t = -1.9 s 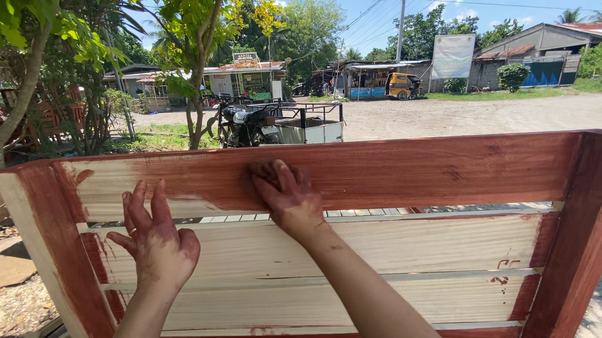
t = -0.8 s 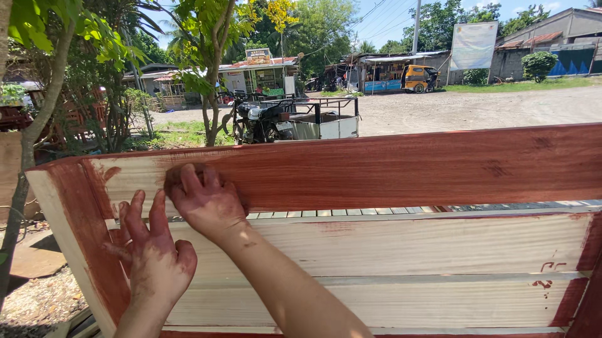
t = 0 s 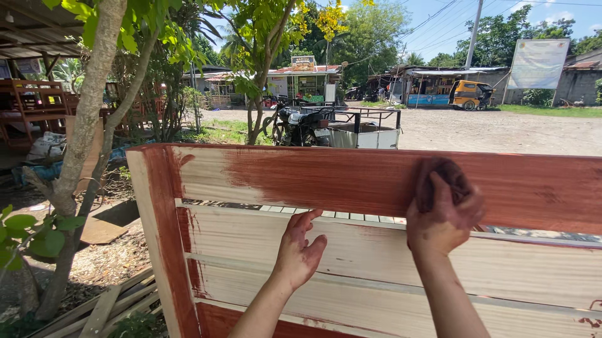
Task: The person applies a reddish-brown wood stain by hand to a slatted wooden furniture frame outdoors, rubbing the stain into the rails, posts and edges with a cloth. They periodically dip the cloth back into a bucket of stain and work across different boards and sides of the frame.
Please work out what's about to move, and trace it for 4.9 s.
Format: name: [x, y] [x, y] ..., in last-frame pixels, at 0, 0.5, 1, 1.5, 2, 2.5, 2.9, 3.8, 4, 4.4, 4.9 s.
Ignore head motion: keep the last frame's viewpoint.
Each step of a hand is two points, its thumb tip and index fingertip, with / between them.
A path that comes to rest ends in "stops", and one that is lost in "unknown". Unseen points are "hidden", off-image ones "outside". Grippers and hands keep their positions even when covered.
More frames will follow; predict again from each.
stain-soaked reddish-brown cloth: [439, 185] [261, 219] [172, 179] [307, 150] [175, 142] [198, 146] [175, 160] [266, 200] [183, 194] [235, 215] [216, 203]
left hand: [321, 236]/[317, 210] [230, 219]/[273, 204] [195, 169]/[151, 158] [313, 165]/[296, 143] [190, 158]/[172, 132] [207, 163]/[188, 130] [189, 178]/[162, 143] [258, 221]/[264, 189] [201, 210]/[187, 179] [236, 206]/[218, 194] [232, 219]/[222, 186]
right hand: [426, 204]/[430, 184] [264, 205]/[266, 183] [350, 156]/[358, 144] [345, 164]/[356, 148] [356, 164]/[361, 149] [355, 163]/[363, 153] [353, 164]/[360, 153] [355, 164]/[361, 151] stops

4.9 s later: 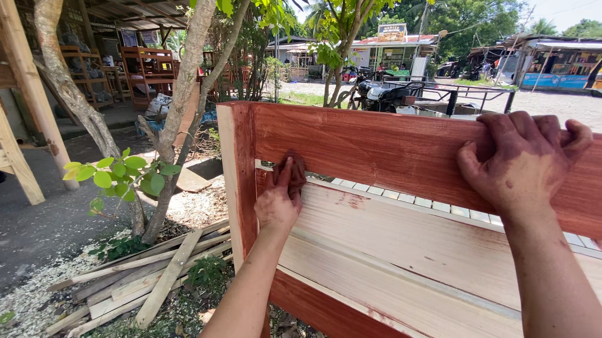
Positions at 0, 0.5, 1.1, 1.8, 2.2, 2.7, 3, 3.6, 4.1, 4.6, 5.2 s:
stain-soaked reddish-brown cloth: [291, 174] [481, 226] [263, 124] outside outside outside outside [276, 160] [292, 204] outside [338, 228]
left hand: [305, 193]/[300, 157] [480, 243]/[493, 204] [280, 146]/[267, 106] outside outside [510, 221]/[503, 199] [313, 208]/[314, 192] [207, 200]/[207, 189] [255, 218]/[257, 209] [295, 240]/[297, 228] [280, 231]/[283, 220]
right hand: [478, 148]/[493, 134] [521, 147]/[521, 115] [532, 185]/[520, 177] outside outside outside [582, 179]/outside [280, 177]/[288, 139] [299, 211]/[298, 193] outside [342, 238]/[338, 221]

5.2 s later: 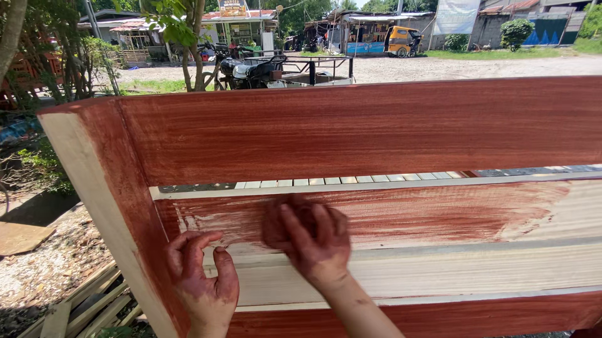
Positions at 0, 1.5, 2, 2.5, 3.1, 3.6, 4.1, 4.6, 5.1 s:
stain-soaked reddish-brown cloth: [287, 222] [231, 239] [265, 238] [280, 243] [379, 209] [256, 211] [449, 211] [369, 216] [264, 246]
left hand: [218, 252]/[218, 237] [158, 278]/[156, 262] [157, 271]/[155, 258] [153, 275]/[152, 261] [174, 277]/[172, 263] [209, 254]/[209, 240] [213, 251]/[213, 238] [227, 246]/[227, 233] [205, 257]/[208, 242]
right hand: [292, 230]/[286, 214] [230, 249]/[207, 233] [249, 244]/[230, 231] [259, 265]/[240, 244] [358, 212]/[359, 199] [256, 228]/[248, 205] [442, 208]/[452, 199] [355, 216]/[356, 201] [253, 250]/[251, 234]

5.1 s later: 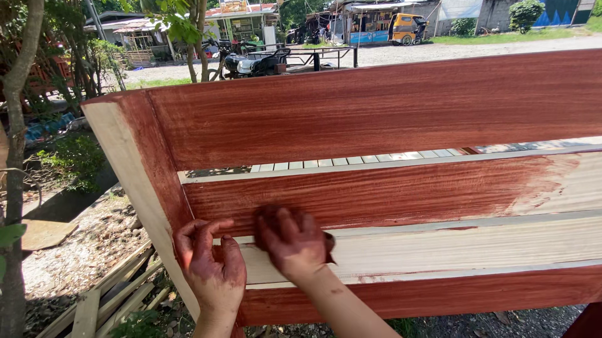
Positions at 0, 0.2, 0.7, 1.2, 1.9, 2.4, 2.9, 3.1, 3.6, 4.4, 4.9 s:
stain-soaked reddish-brown cloth: [280, 229] [292, 231] [263, 239] [304, 238] [500, 233] [479, 229] [280, 212] [314, 195] [547, 199] [277, 196] [517, 193]
left hand: [227, 239]/[230, 225] [231, 240]/[232, 227] [226, 249]/[227, 237] [234, 252]/[235, 241] [315, 247]/[317, 237] [321, 230]/[322, 220] [233, 241]/[235, 231] [247, 234]/[249, 223] [265, 233]/[265, 221] [236, 242]/[236, 228] [340, 235]/[345, 224]
right hand: [270, 234]/[268, 218] [293, 248]/[273, 232] [263, 249]/[246, 235] [300, 250]/[286, 237] [483, 232]/[490, 217] [469, 229]/[472, 214] [255, 212]/[269, 191] [303, 214]/[297, 194] [563, 180]/[576, 171] [262, 209]/[262, 190] [500, 198]/[520, 169]

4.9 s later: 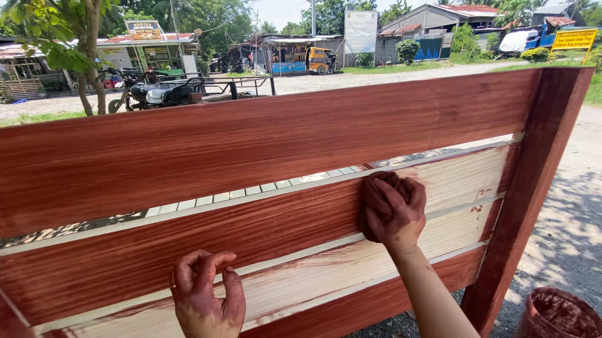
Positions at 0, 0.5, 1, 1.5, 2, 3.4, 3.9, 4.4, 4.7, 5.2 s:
stain-soaked reddish-brown cloth: [380, 201] [481, 178] [531, 283] outside outside outside outside outside outside outside
small plastic stain bucket: [557, 317] [557, 317] [557, 317] [571, 337] outside outside outside outside outside outside
left hand: [228, 271]/[232, 258] [342, 251]/[345, 240] [455, 310]/[456, 298] outside outside outside outside outside outside outside
right hand: [371, 207]/[377, 181] [471, 173]/[493, 153] [525, 277]/[545, 261] outside/[541, 337] outside outside outside outside outside outside

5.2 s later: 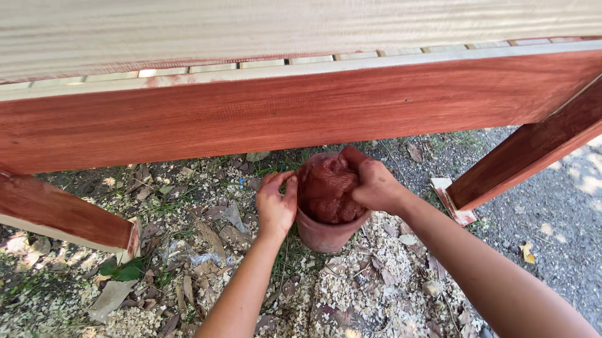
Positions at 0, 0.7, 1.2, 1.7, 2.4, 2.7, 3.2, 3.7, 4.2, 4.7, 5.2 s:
stain-soaked reddish-brown cloth: [329, 191] [337, 179] [323, 193] [323, 201] [327, 199] [334, 203] [331, 201] [333, 200] [342, 206] [331, 191] [332, 192]
left hand: [293, 178]/[293, 175] [316, 153]/[321, 158] [301, 162]/[309, 166] [304, 170]/[306, 171] [312, 169]/[319, 171] [317, 174]/[320, 169] [311, 173]/[311, 181] [319, 174]/[325, 180] [327, 178]/[330, 178] [327, 178]/[325, 177] [326, 177]/[322, 176]
right hand: [352, 190]/[337, 165] [339, 187]/[344, 151] [317, 173]/[309, 166] [320, 179]/[318, 168] [327, 182]/[323, 172] [323, 180]/[318, 179] [328, 182]/[337, 185] [331, 176]/[336, 179] [335, 207]/[323, 199] [338, 215]/[345, 206] [336, 214]/[345, 204]

